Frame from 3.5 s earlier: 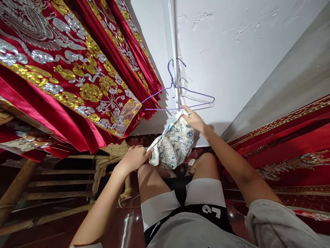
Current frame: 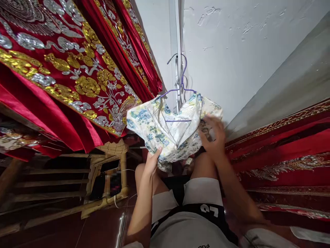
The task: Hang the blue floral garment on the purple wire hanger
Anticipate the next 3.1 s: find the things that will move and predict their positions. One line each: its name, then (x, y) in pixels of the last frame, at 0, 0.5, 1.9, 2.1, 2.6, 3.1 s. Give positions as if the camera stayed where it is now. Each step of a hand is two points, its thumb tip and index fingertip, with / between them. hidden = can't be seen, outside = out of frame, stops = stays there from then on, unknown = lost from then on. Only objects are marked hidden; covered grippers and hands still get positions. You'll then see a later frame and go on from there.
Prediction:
blue floral garment: (173, 134) (171, 132) (179, 120) (177, 120) (190, 132) (183, 156)
left hand: (162, 147)/(160, 140) (164, 150)/(154, 144) (144, 100)/(147, 102) (131, 109)/(135, 111) unknown
right hand: (198, 132)/(199, 123) (179, 148)/(180, 155) (181, 126)/(183, 132) (181, 136)/(182, 142) (186, 152)/(189, 158) unknown

